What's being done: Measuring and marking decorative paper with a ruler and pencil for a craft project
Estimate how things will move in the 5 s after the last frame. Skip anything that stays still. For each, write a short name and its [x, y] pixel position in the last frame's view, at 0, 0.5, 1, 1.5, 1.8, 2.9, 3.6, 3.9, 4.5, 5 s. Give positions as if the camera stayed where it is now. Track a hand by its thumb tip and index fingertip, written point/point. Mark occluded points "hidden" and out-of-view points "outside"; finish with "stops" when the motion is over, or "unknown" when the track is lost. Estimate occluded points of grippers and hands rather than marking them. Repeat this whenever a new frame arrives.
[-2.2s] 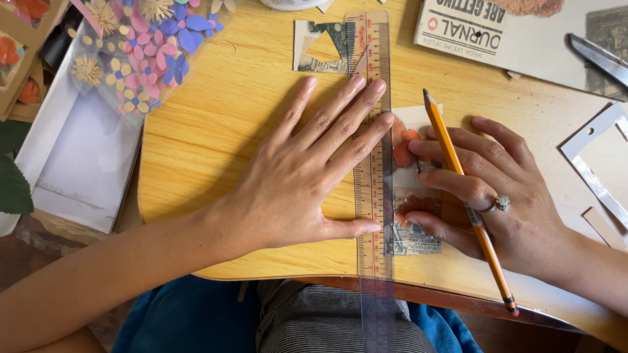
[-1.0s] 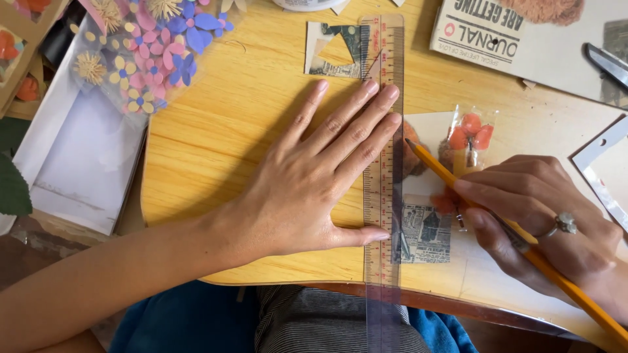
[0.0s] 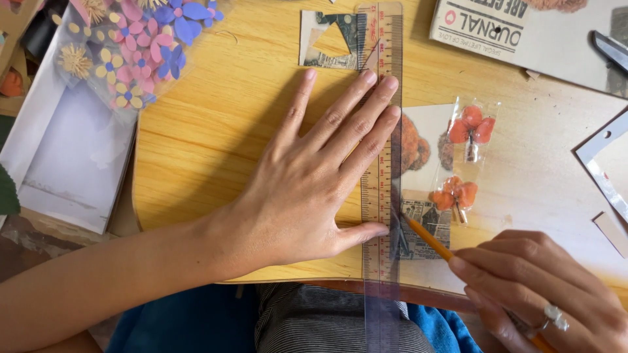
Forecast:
yellow pencil: [486, 292] [474, 302] [536, 282] [484, 218] [472, 218] [505, 221] [504, 204] [473, 221] [473, 217] [471, 214]
clear sticker strip with two red flowers: [464, 162] [464, 162] [464, 162] [427, 171] [424, 172] [429, 174] [426, 178] stops
left hand: [393, 236]/[399, 108] [394, 237]/[399, 107] [395, 238]/[401, 108] [398, 235]/[399, 107] [398, 235]/[398, 107] [401, 234]/[402, 105] [398, 236]/[400, 105] [398, 235]/[398, 107] [397, 234]/[404, 108] [397, 236]/[411, 114]
right hand: [464, 295]/[450, 266] [461, 319]/[446, 287] [529, 330]/[488, 280] [427, 217]/[441, 192] [416, 225]/[431, 192] [471, 193]/[450, 187] [435, 214]/[461, 178] [415, 224]/[431, 194] stops

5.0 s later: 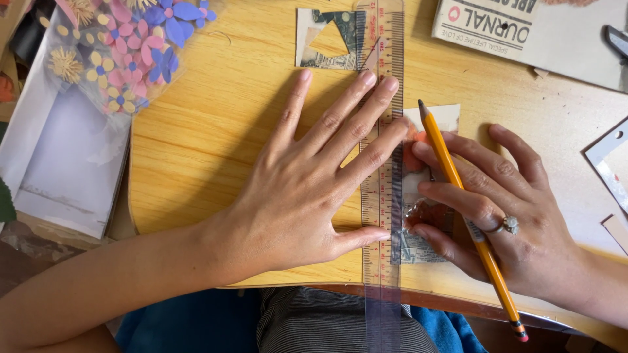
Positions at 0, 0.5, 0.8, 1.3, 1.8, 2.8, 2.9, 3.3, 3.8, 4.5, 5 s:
yellow pencil: [472, 222] [472, 222] [472, 222] [469, 221] [467, 221] [614, 224] [613, 224] [594, 224] [588, 215] [509, 276] [561, 289]
clear sticker strip with two red flowers: [424, 182] [424, 183] [423, 183] [422, 183] [424, 183] [432, 185] [432, 185] [432, 185] [432, 185] [431, 177] [575, 162]
left hand: [396, 241]/[410, 118] [395, 240]/[410, 118] [395, 240]/[412, 120] [394, 238]/[414, 134] [394, 240]/[410, 136] [395, 246]/[421, 134] [396, 246]/[421, 134] [395, 244]/[420, 133] [398, 244]/[422, 133] [393, 246]/[421, 122] [400, 245]/[426, 114]
right hand: [412, 229]/[431, 195] [412, 228]/[430, 192] [414, 227]/[431, 194] [412, 225]/[428, 193] [411, 226]/[425, 194] [585, 214]/[537, 166] [602, 215]/[541, 149] [554, 193]/[536, 181] [551, 182]/[525, 174] [448, 263]/[438, 219] [516, 257]/[493, 231]

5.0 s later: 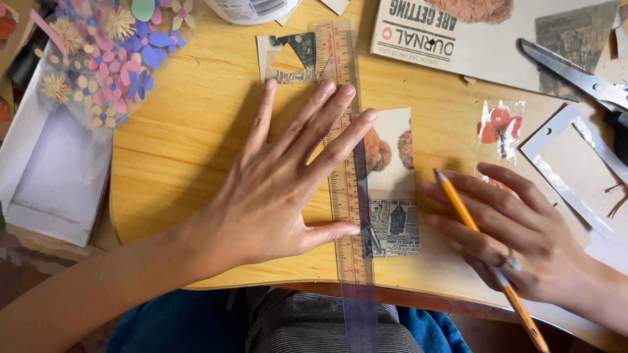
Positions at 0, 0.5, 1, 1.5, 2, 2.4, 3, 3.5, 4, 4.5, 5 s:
yellow pencil: [493, 265] [483, 266] [476, 257] [476, 253] [516, 234] [509, 238] [482, 250] stops
clear plastic ruler: [348, 188] [374, 189] [386, 182] stops
left hand: [363, 239]/[366, 116] [388, 234]/[394, 111] [404, 231]/[389, 106] stops
right hand: [457, 240]/[434, 217] [444, 239]/[423, 219] [438, 231]/[421, 214] [440, 230]/[419, 211] [477, 219]/[465, 196] [465, 225]/[455, 203] [444, 233]/[424, 207] stops

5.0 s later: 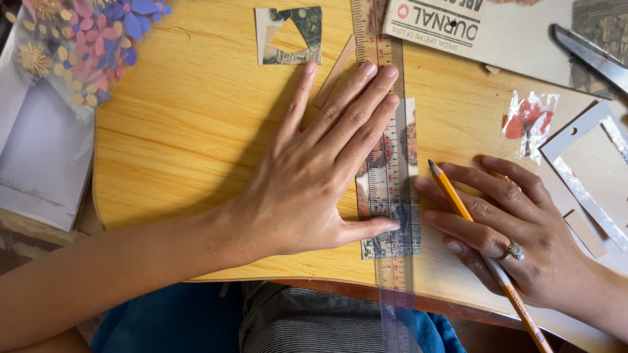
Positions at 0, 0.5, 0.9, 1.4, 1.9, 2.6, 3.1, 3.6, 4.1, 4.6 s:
yellow pencil: [492, 260] [491, 260] [491, 260] [491, 260] [492, 260] [492, 260] [524, 188] [516, 185] [519, 188] [521, 190]
right hand: [449, 238]/[431, 210] [449, 238]/[432, 214] [449, 238]/[431, 212] [449, 238]/[432, 211] [448, 238]/[431, 210] [453, 244]/[433, 211] [484, 171]/[467, 141] [479, 171]/[473, 150] [481, 170]/[474, 151] [481, 169]/[467, 150]

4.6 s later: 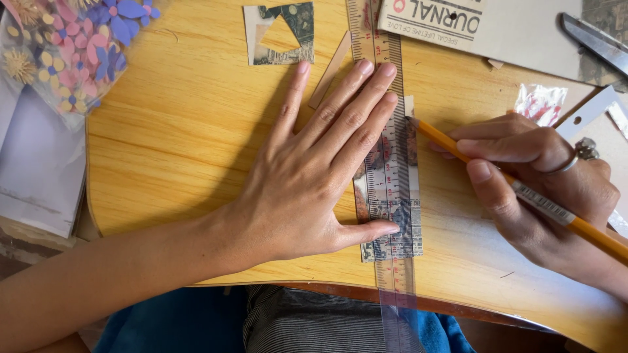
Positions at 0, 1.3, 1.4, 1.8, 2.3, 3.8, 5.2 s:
yellow pencil: [525, 193] [505, 314] [515, 314] [474, 303] [471, 301] [493, 298] [524, 280]
clear plastic ruler: [388, 178] [386, 180] [386, 182] [342, 200] [340, 202] [379, 202] [411, 202]
left hand: [405, 231]/[396, 93] [402, 233]/[395, 95] [404, 235]/[393, 96] [359, 250]/[349, 115] [352, 259]/[353, 124] [390, 256]/[397, 127] [420, 261]/[435, 122]
right hand: [482, 171]/[468, 151] [475, 304]/[458, 284] [486, 311]/[467, 279] [438, 286]/[408, 256] [436, 286]/[407, 255] [452, 283]/[417, 251] [481, 255]/[457, 230]

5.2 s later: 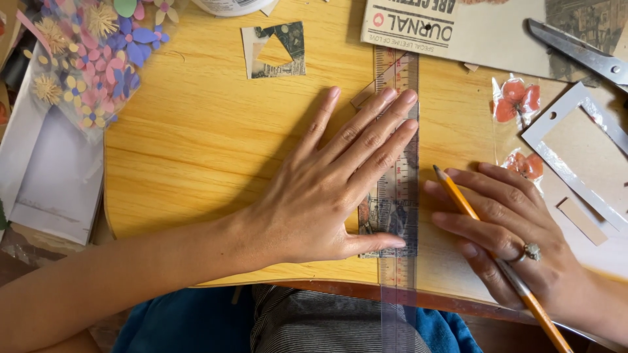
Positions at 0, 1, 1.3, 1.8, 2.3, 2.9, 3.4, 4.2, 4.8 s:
yellow pencil: [503, 263] [471, 289] [514, 298] [472, 330] outside [472, 317] [494, 315] [506, 252] [474, 252]
clear plastic ruler: [397, 196] [407, 194] [406, 202] [389, 204] [419, 225] [263, 243] [299, 216] [367, 211] [368, 203]
decorative card with teddy bear and newsprint pattern: [387, 184] [376, 185] [348, 183] [324, 206] [301, 264] [382, 232] [373, 227] [395, 177] [395, 162]
left hand: [410, 253]/[413, 121] [361, 246]/[342, 208] [363, 280]/[369, 224] [367, 282]/[362, 215] [381, 305]/[403, 280] [241, 302]/[193, 290] [289, 248]/[325, 196] [357, 254]/[382, 184] [381, 239]/[376, 111]
right hand: [464, 243]/[440, 220] [440, 279]/[415, 255] [461, 310]/[461, 272] [437, 324]/[448, 300] outside [411, 268]/[408, 248] [412, 273]/[397, 240] [427, 234]/[428, 194] [409, 233]/[413, 201]

